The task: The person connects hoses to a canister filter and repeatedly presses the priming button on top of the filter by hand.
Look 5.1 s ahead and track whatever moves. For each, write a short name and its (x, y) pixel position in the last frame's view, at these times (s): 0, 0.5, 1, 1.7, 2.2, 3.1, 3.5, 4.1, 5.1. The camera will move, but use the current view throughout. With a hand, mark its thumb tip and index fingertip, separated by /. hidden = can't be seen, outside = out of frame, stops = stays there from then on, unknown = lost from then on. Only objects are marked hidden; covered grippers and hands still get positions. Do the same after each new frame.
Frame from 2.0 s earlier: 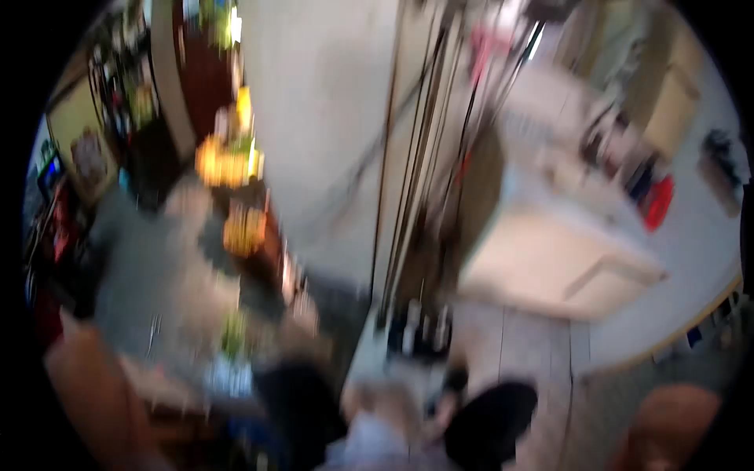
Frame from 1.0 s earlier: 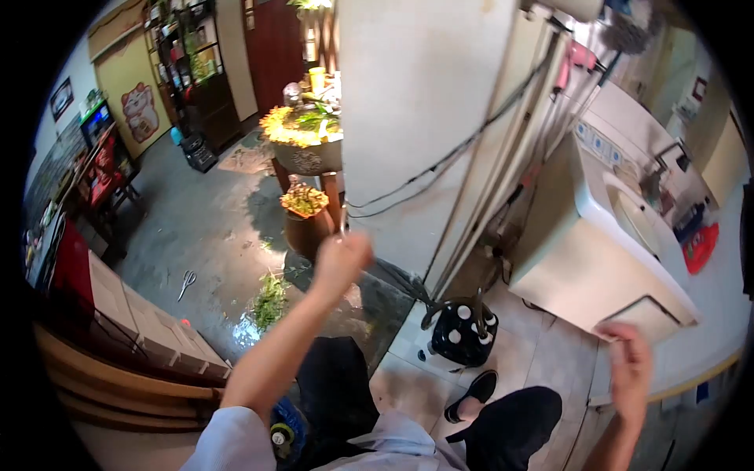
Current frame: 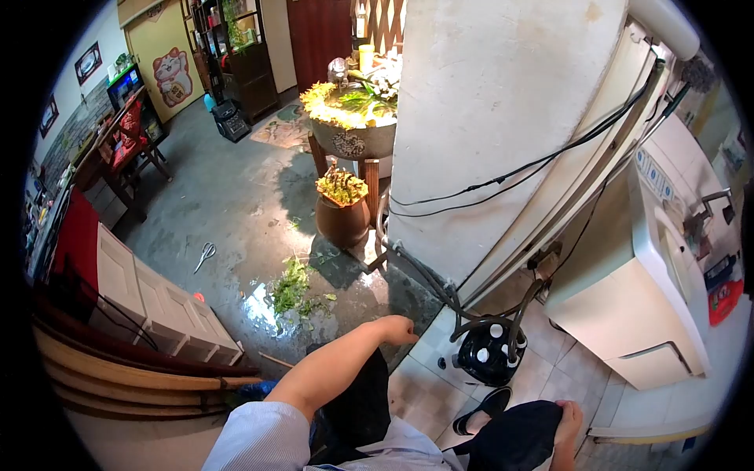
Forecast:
right hand: (569, 404)/(559, 407) (573, 408)/(563, 411) (574, 411)/(564, 413) (576, 413)/(566, 415) (576, 415)/(566, 417) stops

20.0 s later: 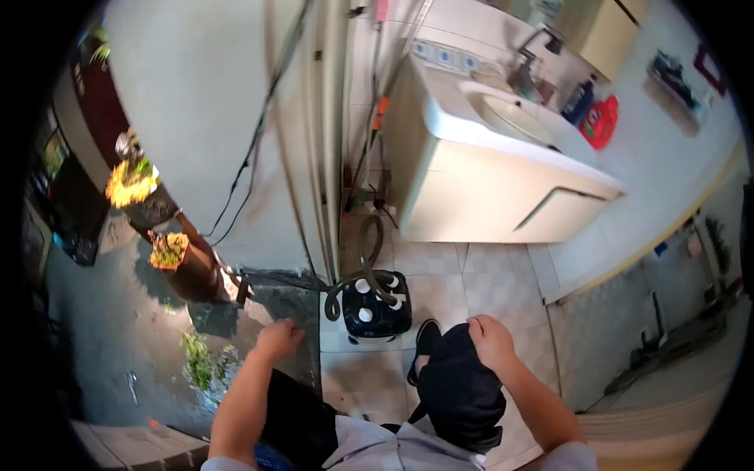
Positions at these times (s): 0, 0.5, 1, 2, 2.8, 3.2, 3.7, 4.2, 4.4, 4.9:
long looped olive-green hose: (364, 241) (364, 241) (364, 241) (364, 241) (352, 225) (370, 230) (328, 257) (316, 259) (323, 273) (336, 240)
short curved olive-green hose: (349, 279) (355, 285) (354, 290) (351, 297) (358, 299) (355, 298) (330, 303) (351, 281) stops
left hand: (306, 337)/(298, 335) (382, 288)/(381, 271) (382, 295)/(376, 282) (333, 313)/(329, 314) (334, 318)/(330, 315) (335, 316)/(331, 314) (364, 306)/(358, 296) (348, 299)/(351, 294) (347, 300)/(351, 295) (343, 244)/(339, 234)
right hand: (475, 322)/(475, 322) (482, 319)/(481, 325) (492, 316)/(488, 318) (422, 279)/(427, 278) (349, 256)/(348, 256) (366, 268)/(367, 274) (325, 287)/(341, 285) (395, 298)/(394, 287) (381, 311)/(377, 291) (378, 308)/(379, 298)

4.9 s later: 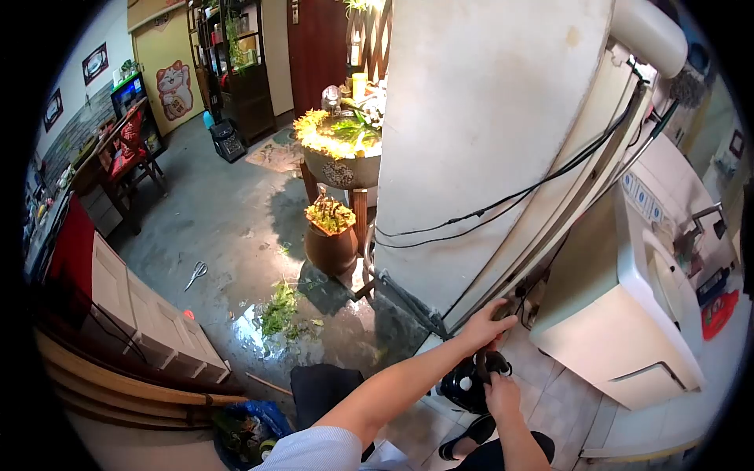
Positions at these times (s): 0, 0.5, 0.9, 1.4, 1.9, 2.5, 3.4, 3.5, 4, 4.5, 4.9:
long looped olive-green hose: (500, 316) (455, 310) (446, 303) (450, 303) (446, 304) (444, 306) (429, 305) stops
short curved olive-green hose: (473, 348) (473, 348) (473, 348) (456, 340) (484, 317) (488, 316) stops
left hand: (509, 326)/(506, 314) (446, 346)/(446, 335) (441, 335)/(440, 328) (440, 338)/(440, 329) (438, 338)/(438, 330) (438, 337)/(435, 330) (429, 334)/(424, 324) (427, 334)/(422, 325) stops
right hand: (486, 386)/(493, 378) (487, 386)/(490, 377) (503, 367)/(508, 352) (462, 342)/(471, 335) (490, 319)/(496, 320) stops

